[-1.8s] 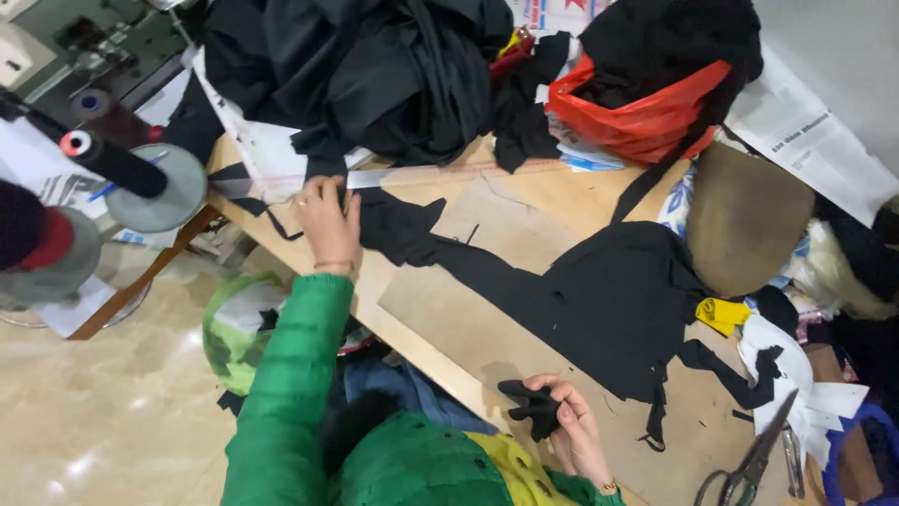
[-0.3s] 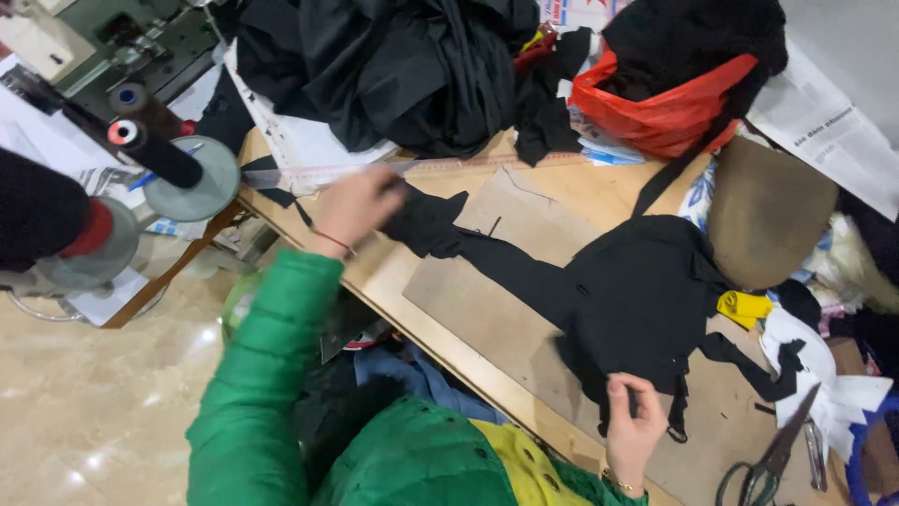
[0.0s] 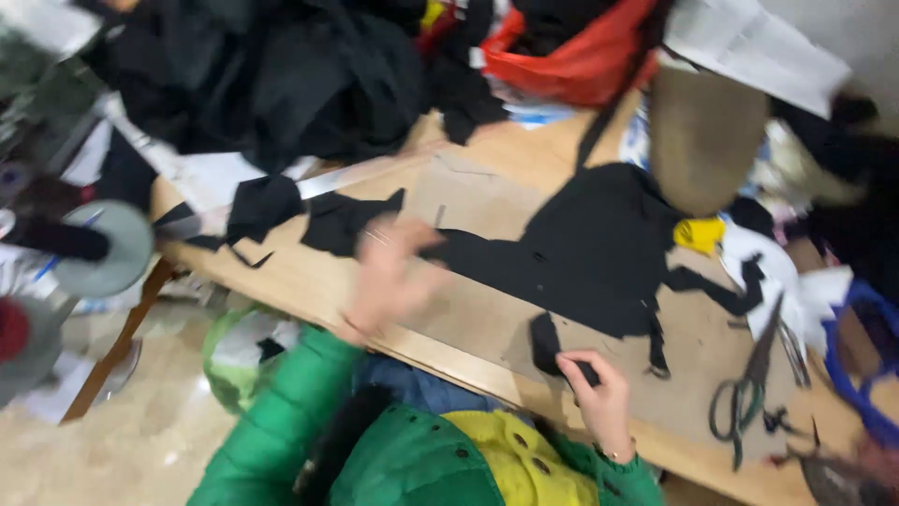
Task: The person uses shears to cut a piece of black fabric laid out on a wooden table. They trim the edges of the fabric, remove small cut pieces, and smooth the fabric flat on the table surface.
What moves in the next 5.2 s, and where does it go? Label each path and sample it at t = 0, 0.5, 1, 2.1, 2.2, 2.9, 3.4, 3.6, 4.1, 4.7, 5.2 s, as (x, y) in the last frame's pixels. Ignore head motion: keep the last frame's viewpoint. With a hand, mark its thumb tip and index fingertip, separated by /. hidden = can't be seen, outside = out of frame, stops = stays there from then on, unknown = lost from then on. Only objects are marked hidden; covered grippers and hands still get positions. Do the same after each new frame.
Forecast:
black fabric strip: (556, 354) (577, 394) (562, 331) (560, 303) (561, 301) (561, 304) (560, 293) stops
left hand: (438, 271)/(430, 236) (569, 381)/(558, 375) (517, 298)/(513, 297) (503, 281)/(489, 273) (501, 282)/(493, 268) (509, 274)/(504, 272) (498, 276)/(488, 251) (488, 288)/(479, 278) (499, 276)/(490, 275) (506, 267)/(501, 264) (502, 264)/(496, 260)
right hand: (563, 361)/(560, 363) (609, 387)/(599, 378) (625, 362)/(618, 352) (637, 337)/(631, 328) (625, 322)/(626, 315) (619, 316)/(624, 319) (624, 310)/(633, 304) stops

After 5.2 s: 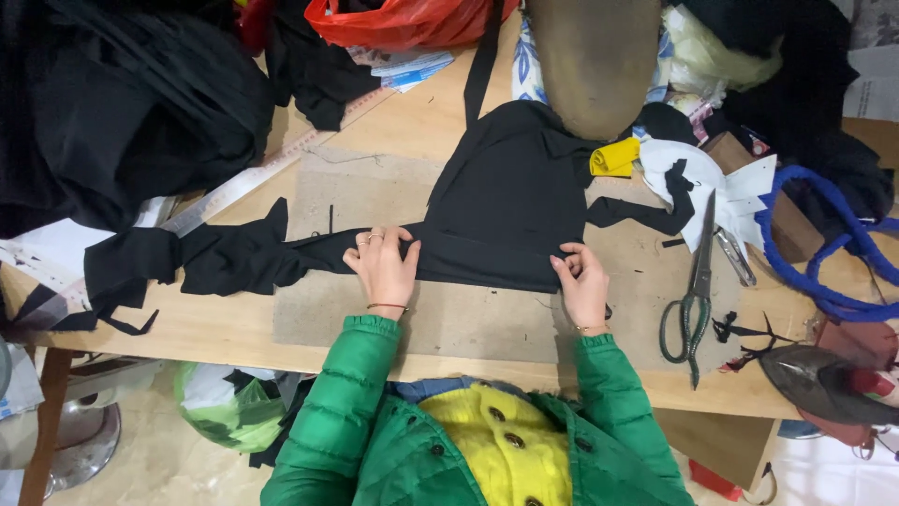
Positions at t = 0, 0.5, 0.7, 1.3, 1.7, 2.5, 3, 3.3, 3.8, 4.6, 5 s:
left hand: (416, 246)/(407, 245) (422, 248)/(413, 247) (422, 248)/(415, 247) (424, 246)/(419, 245) (425, 257)/(410, 239) (423, 260)/(407, 244) (422, 262)/(403, 244) (424, 263)/(404, 244) (424, 261)/(406, 244) (421, 266)/(405, 247) (419, 269)/(401, 250)
right hand: (555, 258)/(563, 251) (572, 271)/(573, 266) (562, 287)/(566, 279) (564, 271)/(568, 262) (556, 262)/(562, 263) (553, 259)/(560, 259) (552, 269)/(557, 260) (539, 297)/(547, 281) (549, 292)/(553, 283) (553, 292)/(548, 285) (552, 295)/(547, 288)

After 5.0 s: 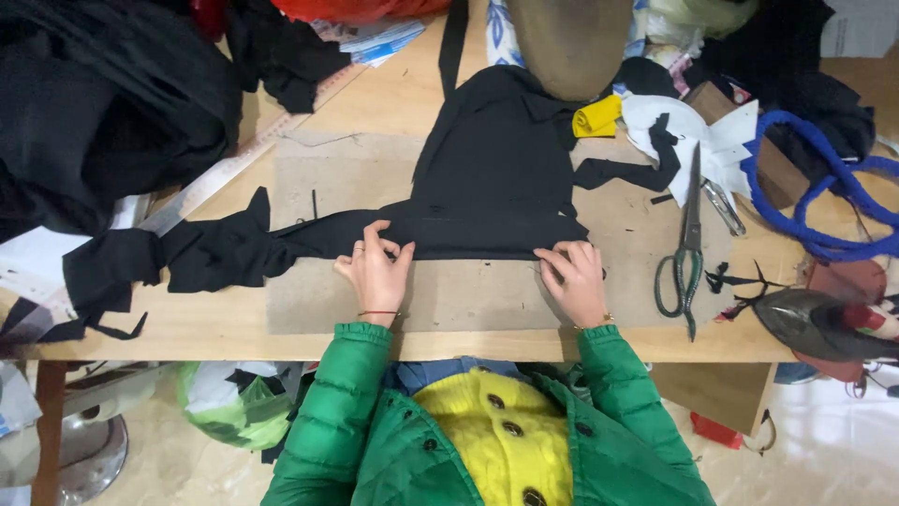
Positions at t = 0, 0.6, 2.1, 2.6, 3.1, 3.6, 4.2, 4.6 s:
black fabric strip: (476, 236) (478, 234) (472, 236) (480, 238) (478, 237) (479, 236) (494, 231) (480, 233)
left hand: (408, 247)/(389, 229) (410, 244)/(396, 237) (397, 244)/(387, 238) (408, 233)/(397, 231) (408, 232)/(398, 230) (405, 230)/(396, 227) (484, 251)/(484, 243) (520, 231)/(524, 217)
right hand: (545, 261)/(539, 255) (537, 263)/(538, 251) (539, 263)/(538, 251) (539, 263)/(538, 250) (539, 261)/(537, 250) (540, 261)/(539, 249) (589, 268)/(584, 254) (594, 284)/(592, 269)

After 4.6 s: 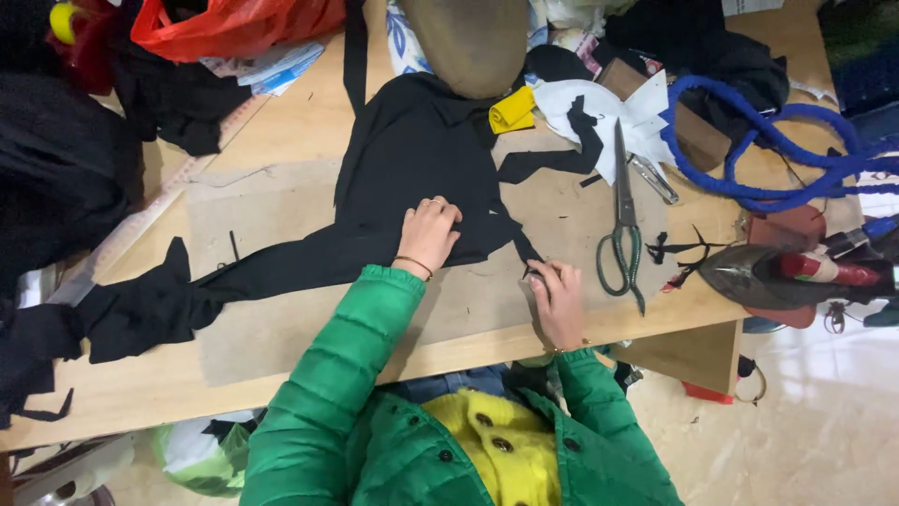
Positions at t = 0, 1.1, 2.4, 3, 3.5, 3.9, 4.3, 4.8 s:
green-handled shears: (624, 224) (624, 224) (631, 237) (537, 294) (497, 366) (487, 342) (489, 339) (489, 330)
left hand: (455, 237)/(456, 223) (456, 228)/(452, 228) (396, 337)/(379, 299) (446, 300)/(450, 254) (459, 286)/(462, 249) stops
right hand: (533, 279)/(529, 264) (537, 278)/(531, 266) (622, 280)/(649, 261) (538, 322)/(540, 303) (515, 395)/(499, 371) (493, 355)/(479, 331) (490, 346)/(480, 327) (490, 333)/(480, 323)

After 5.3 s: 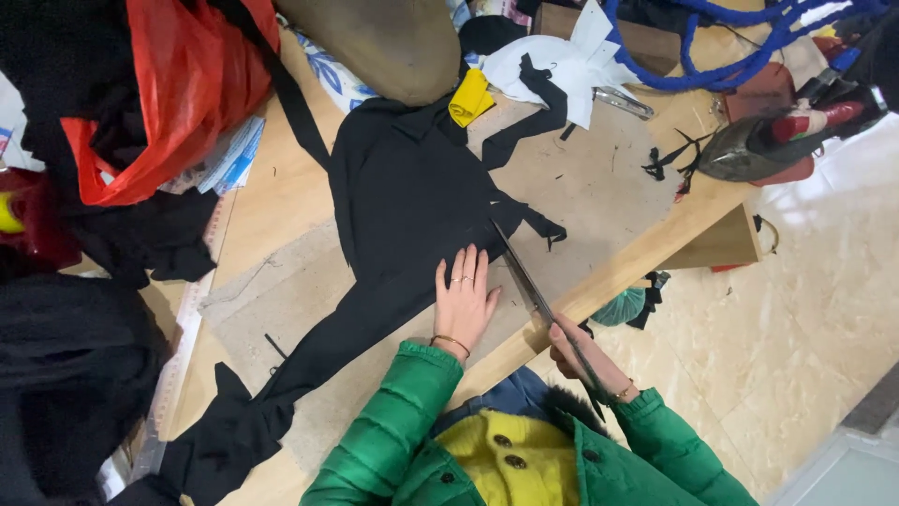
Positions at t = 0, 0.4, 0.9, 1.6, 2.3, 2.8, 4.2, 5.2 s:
green-handled shears: (549, 318) (572, 307) (598, 240) (571, 179) (565, 167) (552, 181) (528, 192) (495, 219)
left hand: (500, 287)/(485, 252) (503, 287)/(486, 253) (531, 270)/(496, 245) stops
right hand: (549, 322)/(531, 317) (573, 309)/(561, 309) (609, 240)/(583, 243) (586, 173)/(564, 191) (572, 170)/(551, 176) (561, 190)/(534, 187) (533, 197)/(539, 204) (502, 225)/(512, 221)

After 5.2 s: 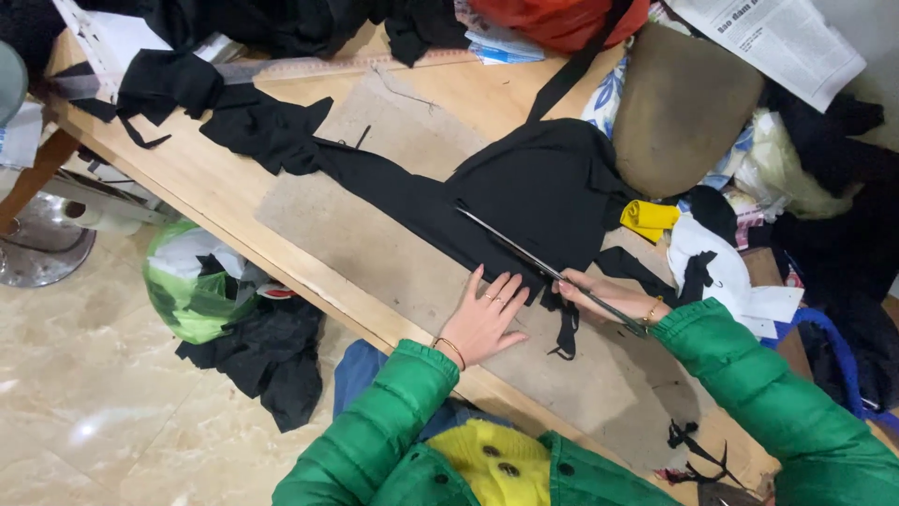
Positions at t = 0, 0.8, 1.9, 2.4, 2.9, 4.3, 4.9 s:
green-handled shears: (556, 275) (545, 265) (527, 255) (550, 287) (415, 355) (349, 281) (353, 280)
left hand: (530, 337)/(529, 289) (454, 268)/(431, 225) (453, 267)/(427, 224) (447, 268)/(421, 221) (367, 241)/(373, 214) (366, 249)/(381, 209) (367, 249)/(380, 207)
right hand: (556, 280)/(559, 297) (540, 271)/(545, 284) (520, 258)/(531, 273) (557, 302)/(544, 289) (430, 372)/(400, 357) (349, 278)/(333, 279) (358, 282)/(335, 279)

